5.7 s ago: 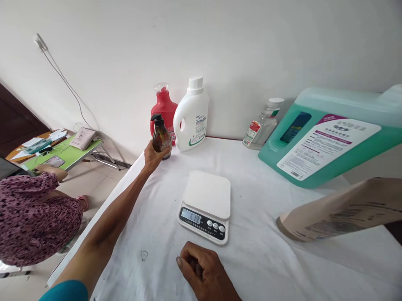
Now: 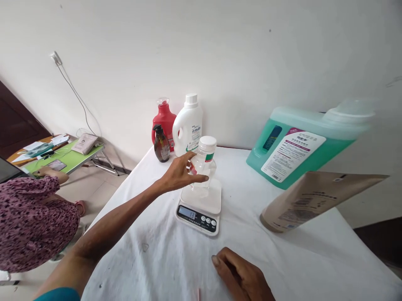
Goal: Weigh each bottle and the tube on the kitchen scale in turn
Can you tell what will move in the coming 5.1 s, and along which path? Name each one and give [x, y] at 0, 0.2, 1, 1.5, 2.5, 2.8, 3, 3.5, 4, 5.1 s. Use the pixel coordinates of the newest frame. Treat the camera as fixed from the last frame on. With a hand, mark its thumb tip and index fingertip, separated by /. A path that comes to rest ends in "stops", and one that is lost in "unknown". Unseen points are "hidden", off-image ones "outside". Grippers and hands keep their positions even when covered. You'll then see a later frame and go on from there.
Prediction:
small clear bottle with white cap: [203, 167] [202, 170] [202, 170] [202, 170] [202, 170] [202, 170] [202, 170] [186, 162] [174, 147] [176, 146]
left hand: [208, 179]/[202, 162] [206, 182]/[201, 165] [176, 165]/[179, 175] [182, 170]/[182, 179] [184, 175]/[182, 180] [178, 167]/[181, 165] [208, 190]/[196, 157] [196, 170]/[183, 159] [182, 155]/[171, 149] [191, 155]/[180, 154]

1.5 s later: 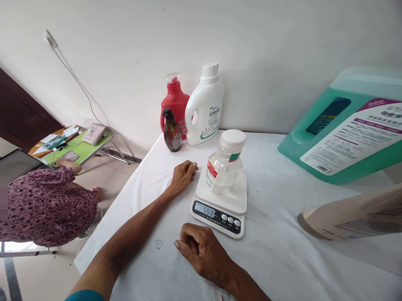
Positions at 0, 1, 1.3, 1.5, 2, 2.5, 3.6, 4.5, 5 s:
small clear bottle with white cap: [224, 163] [224, 163] [224, 163] [224, 163] [202, 153] [186, 134] [189, 134] stops
beige squeeze tube: [355, 214] [355, 214] [355, 214] [355, 214] [355, 214] [355, 214] [355, 214] [261, 168] [225, 150]
left hand: [197, 162]/[197, 171] [199, 167]/[197, 172] [193, 160]/[196, 156] [236, 191]/[217, 147] [216, 162]/[199, 150] [195, 143]/[182, 137] [209, 143]/[195, 143] unknown

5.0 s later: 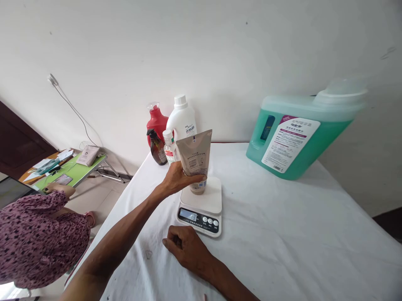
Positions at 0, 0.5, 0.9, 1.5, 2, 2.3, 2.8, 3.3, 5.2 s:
beige squeeze tube: [195, 160] [196, 160] [196, 160] [196, 160] [196, 160] [196, 160] [197, 159] [150, 153] [156, 148]
large jug of green liquid: [298, 135] [298, 135] [298, 135] [298, 135] [298, 135] [298, 135] [298, 135] [298, 135] [284, 136]
left hand: [206, 178]/[202, 170] [169, 162]/[181, 174] [180, 169]/[182, 181] [181, 171]/[182, 181] [182, 171]/[183, 182] [182, 171]/[182, 182] [207, 181]/[195, 166] [164, 165]/[160, 164] [266, 129]/[262, 125]

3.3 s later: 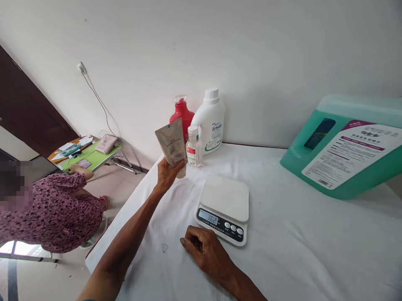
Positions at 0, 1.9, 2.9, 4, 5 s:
large jug of green liquid: [345, 148] [341, 145] [294, 140] [247, 155] [238, 156]
left hand: [187, 162]/[182, 159] [321, 134]/[315, 129] [290, 116]/[242, 142] [217, 141]/[197, 158] [191, 169]/[190, 185]
right hand: [182, 239]/[193, 249] [182, 243]/[192, 251] [184, 240]/[192, 249] [182, 250]/[193, 256] [183, 249]/[193, 254]

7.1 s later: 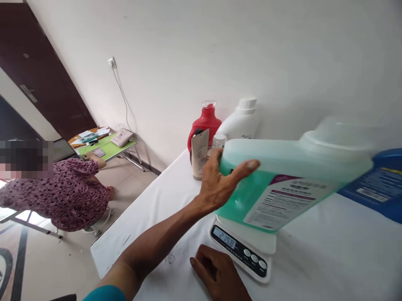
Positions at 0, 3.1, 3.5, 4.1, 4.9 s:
large jug of green liquid: [280, 184] [188, 161] stops
blue plastic bottle: hidden outside outside [273, 194] [271, 194]
left hand: [254, 158]/[237, 157] outside outside [282, 211]/[256, 186] [255, 180]/[255, 174]

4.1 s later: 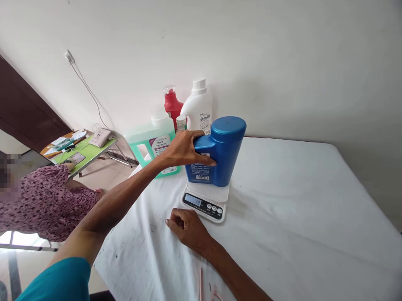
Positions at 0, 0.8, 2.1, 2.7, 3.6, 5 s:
blue plastic bottle: [215, 155] [219, 156] [223, 155] [223, 155] [174, 161] [164, 166]
left hand: [218, 164]/[201, 151] [198, 146]/[202, 143] [182, 170]/[185, 176] [193, 178]/[188, 157] [170, 173]/[163, 164] [158, 174]/[144, 165]
right hand: [168, 221]/[177, 229] [168, 221]/[177, 229] [168, 221]/[177, 228] [168, 221]/[177, 228] [167, 224]/[176, 229] [190, 141]/[201, 150]

